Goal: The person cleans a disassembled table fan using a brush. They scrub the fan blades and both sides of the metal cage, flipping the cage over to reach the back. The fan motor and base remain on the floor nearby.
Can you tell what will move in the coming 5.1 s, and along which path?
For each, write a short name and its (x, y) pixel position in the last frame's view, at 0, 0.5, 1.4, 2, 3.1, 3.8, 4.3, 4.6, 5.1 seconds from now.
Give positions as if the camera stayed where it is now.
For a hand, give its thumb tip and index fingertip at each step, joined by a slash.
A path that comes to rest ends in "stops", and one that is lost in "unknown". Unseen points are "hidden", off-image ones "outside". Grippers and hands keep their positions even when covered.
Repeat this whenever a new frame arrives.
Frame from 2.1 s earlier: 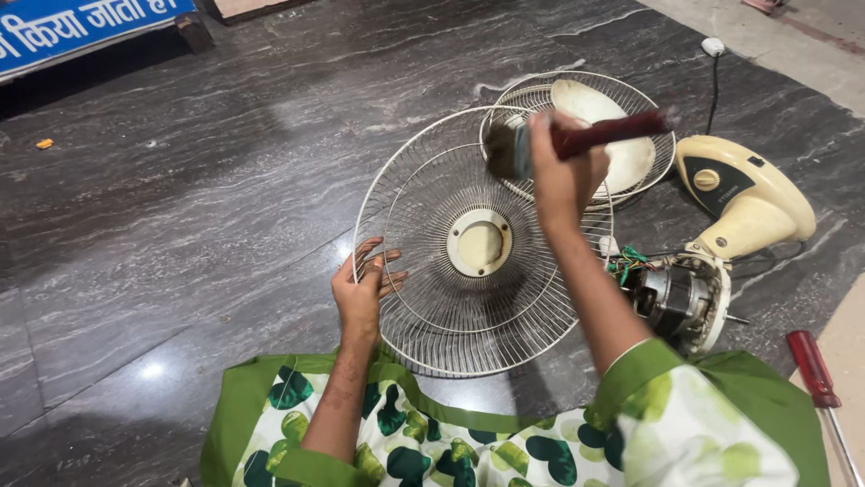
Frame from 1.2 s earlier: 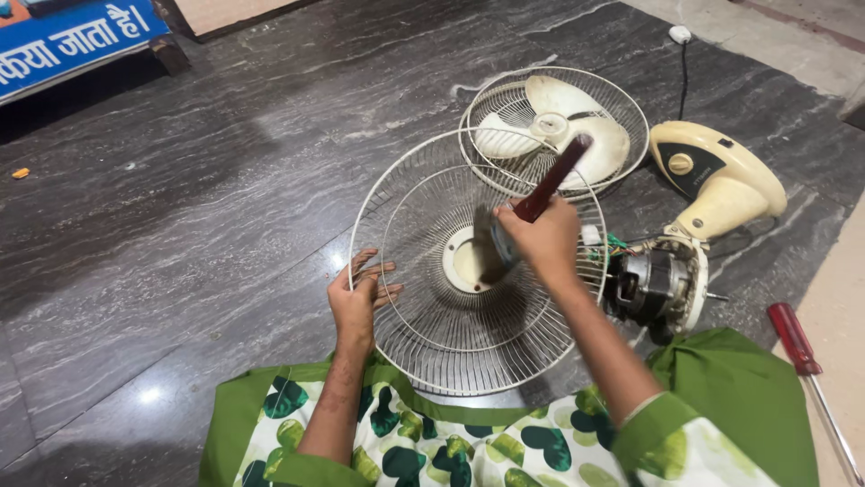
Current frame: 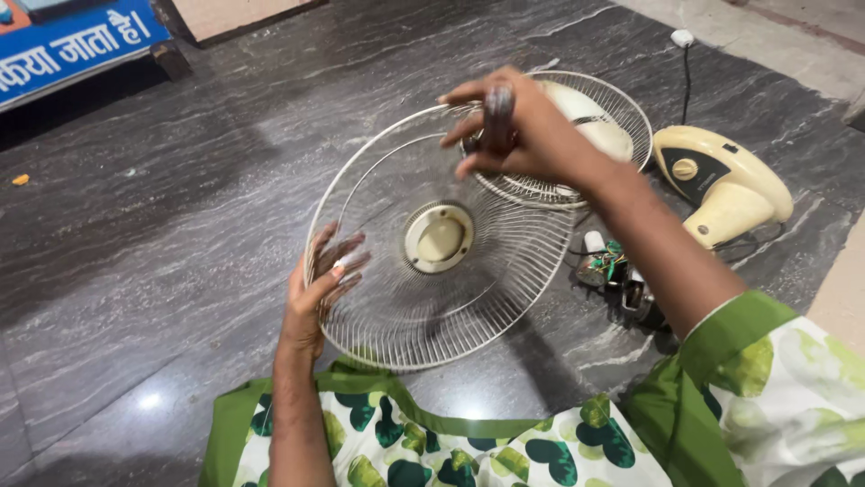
wire fan cage with cream centre cap: (438, 237) (444, 252) (478, 282) (486, 293) (481, 282) (449, 247) (500, 248) (505, 292) (488, 288)
paintbrush with dark red handle: (495, 124) (535, 93) (498, 220) (531, 178) (579, 127) (589, 238) (602, 140) (486, 185) (500, 149)
left hand: (342, 270)/(332, 227) (358, 290)/(349, 252) (374, 301)/(377, 256) (378, 302)/(384, 261) (369, 293)/(372, 252) (357, 285)/(342, 244) (371, 271)/(349, 229) (386, 315)/(387, 234) (393, 286)/(385, 237)
right hand: (462, 179)/(454, 128) (488, 81)/(494, 92) (470, 207)/(478, 205) (494, 170)/(497, 190) (539, 123)/(555, 129) (559, 203)/(565, 217) (568, 145)/(580, 139) (483, 191)/(480, 183) (475, 158)/(500, 161)

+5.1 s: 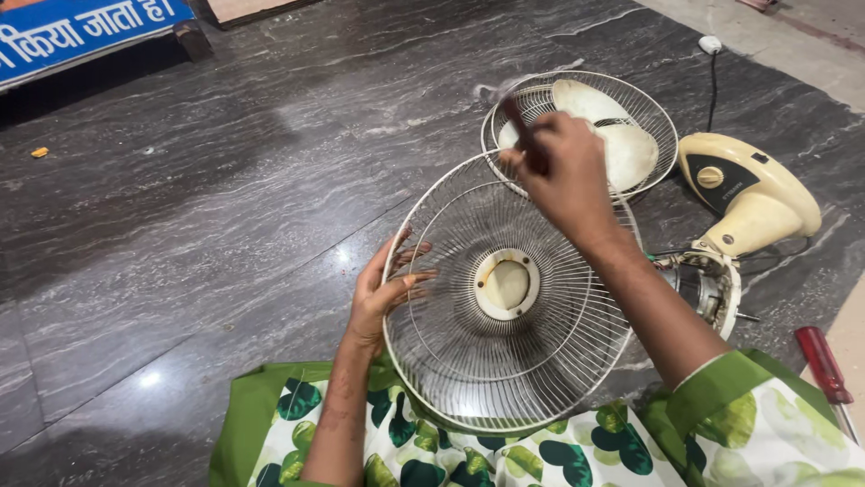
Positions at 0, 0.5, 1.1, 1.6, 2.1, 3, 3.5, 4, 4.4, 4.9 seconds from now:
wire fan cage with cream centre cap: (507, 285) (493, 312) (508, 321) (514, 315) (506, 321) (516, 319) (511, 317) (512, 318) (510, 322) (508, 325)
paintbrush with dark red handle: (528, 143) (499, 252) (490, 243) (528, 199) (547, 278) (531, 257) (554, 215) (523, 244) (540, 242) (518, 235)
left hand: (410, 278)/(403, 228) (394, 288)/(399, 241) (407, 288)/(419, 236) (414, 286)/(421, 234) (405, 293)/(413, 241) (416, 281)/(414, 241) (417, 267)/(417, 237) (416, 267)/(418, 242) (419, 279)/(419, 248) (414, 283)/(415, 248)
right hand: (502, 152)/(527, 156) (469, 233)/(469, 224) (455, 226)/(464, 220) (488, 196)/(499, 197) (516, 270)/(523, 271) (489, 265)/(487, 264) (525, 210)/(531, 219) (495, 244)/(501, 232) (506, 230)/(529, 235) (478, 221)/(506, 227)

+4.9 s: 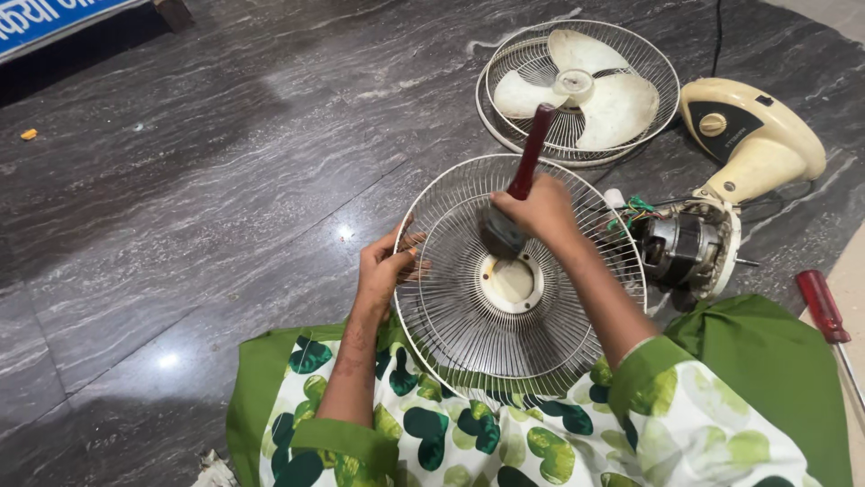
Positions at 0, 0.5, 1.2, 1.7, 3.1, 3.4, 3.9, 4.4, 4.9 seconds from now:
wire fan cage with cream centre cap: (512, 281) (469, 235) (348, 192) (409, 194) (339, 152) (304, 156) (463, 168) (500, 214) (486, 231)
paintbrush with dark red handle: (519, 189) (659, 220) (655, 273) (688, 281) (689, 280) (667, 277) (647, 200) (712, 232) (621, 155)
left hand: (416, 245)/(415, 210) (361, 225)/(340, 189) (339, 258)/(301, 256) (323, 257)/(311, 246) (332, 262)/(321, 252) (297, 277)/(269, 261) (348, 224)/(332, 192) (416, 273)/(435, 212) (473, 311)/(445, 230)
right hand: (477, 177)/(506, 182) (639, 189)/(637, 197) (642, 243)/(647, 254) (685, 251)/(685, 255) (689, 251)/(683, 256) (667, 248)/(653, 256) (668, 171)/(634, 166) (697, 202)/(683, 203) (586, 139)/(583, 140)

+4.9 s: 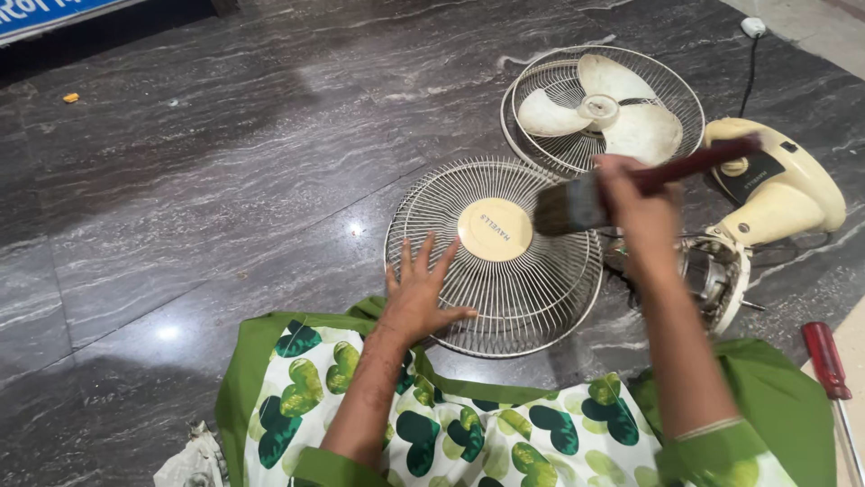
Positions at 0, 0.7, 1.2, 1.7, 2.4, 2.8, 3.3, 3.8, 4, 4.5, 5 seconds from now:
wire fan cage with cream centre cap: (495, 243) (485, 234) (484, 236) (490, 243) (482, 236) (472, 234) (472, 235) (475, 244) (470, 241) (442, 210) (444, 215)
paintbrush with dark red handle: (635, 184) (563, 246) (564, 178) (602, 253) (560, 230) (622, 284) (570, 215) (597, 237) (572, 216) (622, 270) (577, 241)
left hand: (473, 320)/(455, 238) (477, 308)/(458, 240) (494, 324)/(490, 260) (478, 346)/(484, 267) (495, 340)/(513, 273) (460, 331)/(485, 261) (474, 325)/(507, 267) (501, 357)/(509, 266) (487, 345)/(509, 275) (471, 316)/(474, 243) (442, 305)/(478, 265)
right hand: (603, 164)/(600, 165) (540, 240)/(543, 234) (522, 172)/(534, 173) (569, 247)/(565, 237) (529, 227)/(527, 214) (590, 289)/(594, 283) (537, 193)/(542, 194) (562, 232)/(567, 229) (540, 207)/(544, 203) (590, 262)/(590, 269) (547, 217)/(545, 209)

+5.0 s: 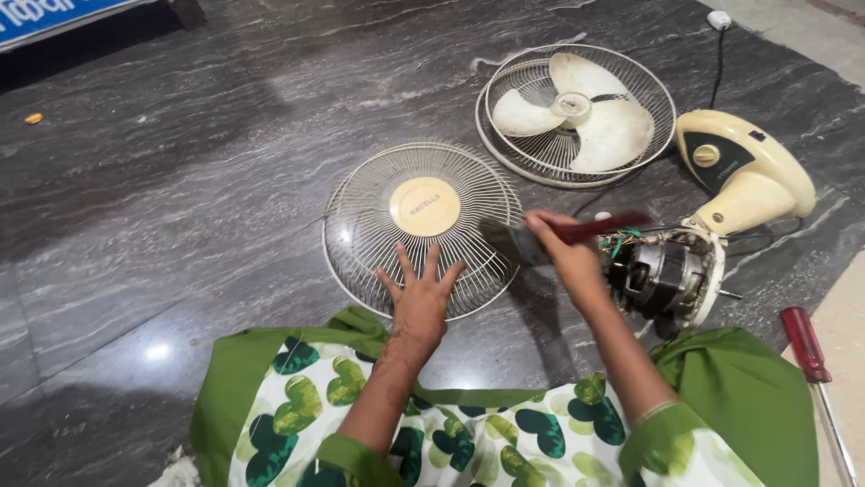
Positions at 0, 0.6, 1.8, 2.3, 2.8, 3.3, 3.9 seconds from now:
wire fan cage with cream centre cap: (424, 218) (425, 223) (426, 225) (428, 229) (432, 231) (451, 234) (451, 230)
paintbrush with dark red handle: (558, 235) (579, 182) (542, 241) (578, 255) (555, 252) (580, 213) (577, 290)
left hand: (428, 309)/(462, 266) (461, 327)/(447, 252) (448, 328)/(443, 251) (432, 331)/(428, 249) (448, 338)/(450, 256) (440, 336)/(455, 254) (444, 329)/(457, 252)
right hand: (526, 213)/(525, 205) (532, 174)/(529, 165) (505, 228)/(505, 221) (541, 253)/(545, 244) (520, 235)/(521, 226) (538, 204)/(542, 197) (545, 284)/(550, 277)

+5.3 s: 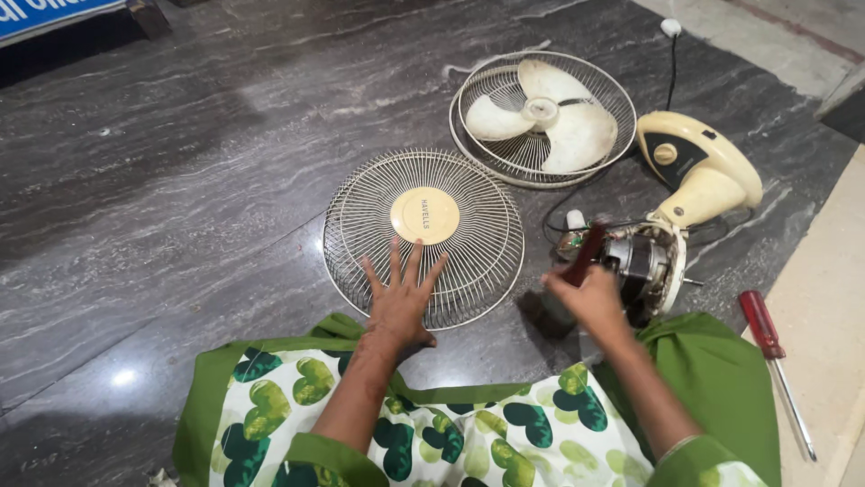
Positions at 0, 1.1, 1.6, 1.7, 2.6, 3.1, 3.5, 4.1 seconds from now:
paintbrush with dark red handle: (570, 280) (553, 312) (552, 308) (580, 282) (620, 255) (565, 253) (503, 247) (515, 257)
left hand: (432, 349)/(445, 256) (429, 326)/(443, 246) (432, 334)/(458, 251) (432, 328)/(458, 248) (429, 326)/(455, 252) (428, 321)/(453, 250) (359, 230)/(302, 236) (315, 217)/(330, 227)
right hand: (548, 275)/(557, 268) (523, 307)/(522, 302) (517, 312)/(519, 304) (544, 289)/(546, 281) (581, 247)/(581, 243) (530, 244)/(536, 244) (472, 246)/(482, 213) (490, 257)/(500, 223)

